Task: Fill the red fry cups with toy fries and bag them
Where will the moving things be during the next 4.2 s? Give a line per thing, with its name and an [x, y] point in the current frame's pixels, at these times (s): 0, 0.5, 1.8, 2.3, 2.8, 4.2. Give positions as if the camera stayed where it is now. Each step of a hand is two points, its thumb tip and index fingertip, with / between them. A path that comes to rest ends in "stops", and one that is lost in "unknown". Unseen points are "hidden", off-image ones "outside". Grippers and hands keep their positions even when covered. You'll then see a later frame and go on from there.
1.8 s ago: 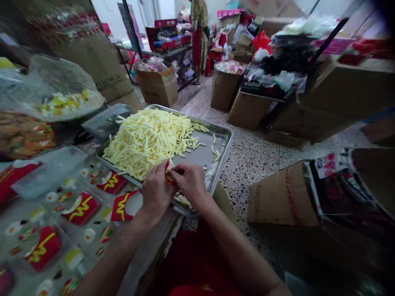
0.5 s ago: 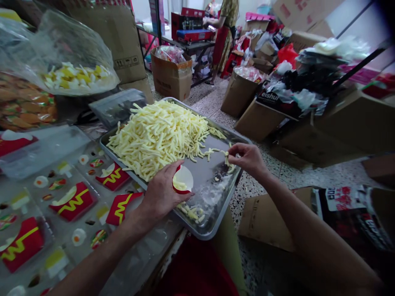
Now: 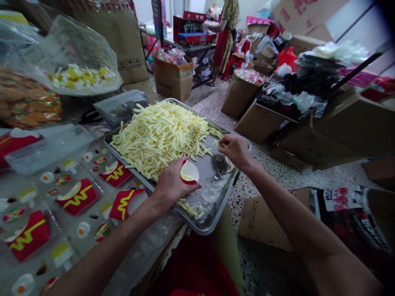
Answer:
red fry cup: [189, 173] [146, 191] hidden hidden hidden hidden
red fry cup: [127, 205] [127, 205] [127, 205] [127, 205] [131, 213] [170, 187]
left hand: [199, 185]/[190, 159] [157, 194]/[156, 176] unknown
right hand: [221, 146]/[219, 143] [151, 204]/[146, 214] [81, 280]/[91, 262] [135, 202]/[138, 201] [125, 242]/[126, 239] [224, 147]/[219, 144]

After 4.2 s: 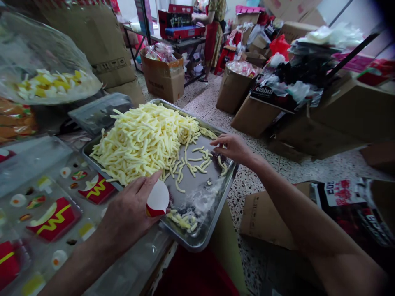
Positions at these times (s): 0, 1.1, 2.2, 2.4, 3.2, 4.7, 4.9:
red fry cup: [157, 200] [176, 191] [181, 197] [161, 197] [167, 196] [132, 209] [130, 213]
left hand: [162, 204]/[161, 173] [179, 198]/[178, 169] [192, 204]/[184, 176] [176, 203]/[164, 173] [173, 203]/[165, 174] [157, 208]/[135, 180] [155, 213]/[135, 183]
right hand: [215, 150]/[210, 147] [209, 162]/[206, 163] [201, 162]/[195, 161] [201, 150]/[196, 150] [193, 173]/[193, 170] [178, 182]/[178, 170] [179, 179]/[180, 173]

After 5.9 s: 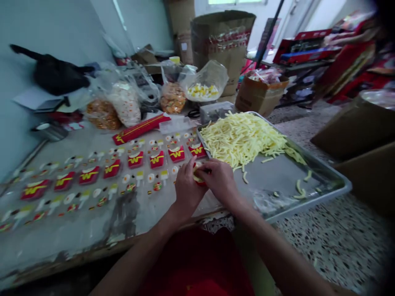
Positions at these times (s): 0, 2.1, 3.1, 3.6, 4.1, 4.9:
red fry cup: [199, 173] [2, 181] hidden hidden hidden hidden
long stack of red fry cups: [141, 129] [141, 129] [147, 130] [154, 128] [154, 133] [154, 133]
short stack of red fry cups: hidden hidden [179, 130] [192, 129] [185, 146] [184, 153]
left hand: [202, 175]/[196, 158] [95, 145]/[97, 141] [154, 136]/[159, 119] [163, 132]/[166, 116] [187, 153]/[197, 138] [212, 170]/[223, 148]
right hand: [198, 170]/[195, 173] [199, 162]/[200, 163] [174, 125]/[178, 128] [189, 128]/[192, 132] [191, 149]/[190, 154] [218, 165]/[218, 165]

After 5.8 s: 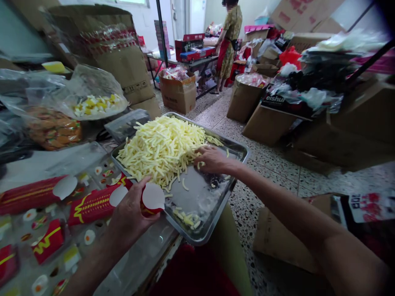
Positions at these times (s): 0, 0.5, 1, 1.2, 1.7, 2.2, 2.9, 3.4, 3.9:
red fry cup: [152, 200] [147, 207] [152, 201] [148, 199] [142, 205] [141, 206] [165, 203] [189, 176] [190, 174]
left hand: [156, 206]/[151, 178] [154, 213]/[147, 182] [161, 207]/[152, 178] [158, 207]/[147, 178] [152, 213]/[144, 182] [150, 214]/[142, 183] [170, 213]/[166, 180] [192, 181]/[184, 157] [196, 179]/[187, 157]
right hand: [202, 166]/[195, 164] [191, 176]/[187, 168] [208, 155]/[202, 153] [198, 177]/[203, 181] [200, 185]/[198, 185] [197, 175]/[198, 176] [197, 185]/[199, 186] [188, 172]/[194, 176] [190, 171]/[189, 174]

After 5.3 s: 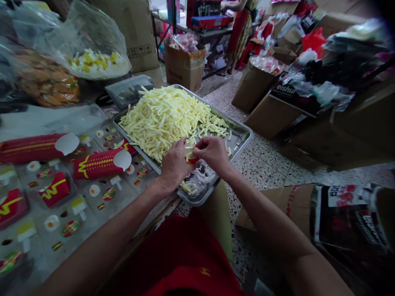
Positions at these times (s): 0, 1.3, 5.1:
short stack of red fry cups: [102, 164] [102, 164] [94, 173]
red fry cup: [192, 159] [154, 151] hidden
left hand: [194, 161]/[187, 138] [165, 160]/[152, 132] [26, 229]/outside
right hand: [194, 151]/[193, 151] [184, 161]/[184, 160] [93, 176]/[103, 182]

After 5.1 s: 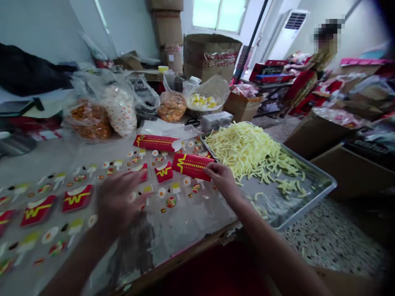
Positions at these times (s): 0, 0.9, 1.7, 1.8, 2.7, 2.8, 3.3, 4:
short stack of red fry cups: [193, 167] [184, 167] stops
red fry cup: hidden [231, 175] [266, 186] [261, 185] [259, 183] [255, 181] [257, 182] [269, 193]
left hand: [172, 186]/[169, 164] [226, 181]/[237, 163] [270, 198]/[264, 173] [266, 196]/[259, 174] [261, 193]/[265, 174] [261, 193]/[261, 170] [261, 192]/[261, 169] [266, 197]/[270, 183]
right hand: [204, 168]/[205, 175] [232, 180]/[232, 180] [283, 183]/[276, 185] [280, 183]/[274, 183] [278, 176]/[276, 174] [273, 170]/[274, 172] [265, 173]/[266, 172] [274, 192]/[271, 198]

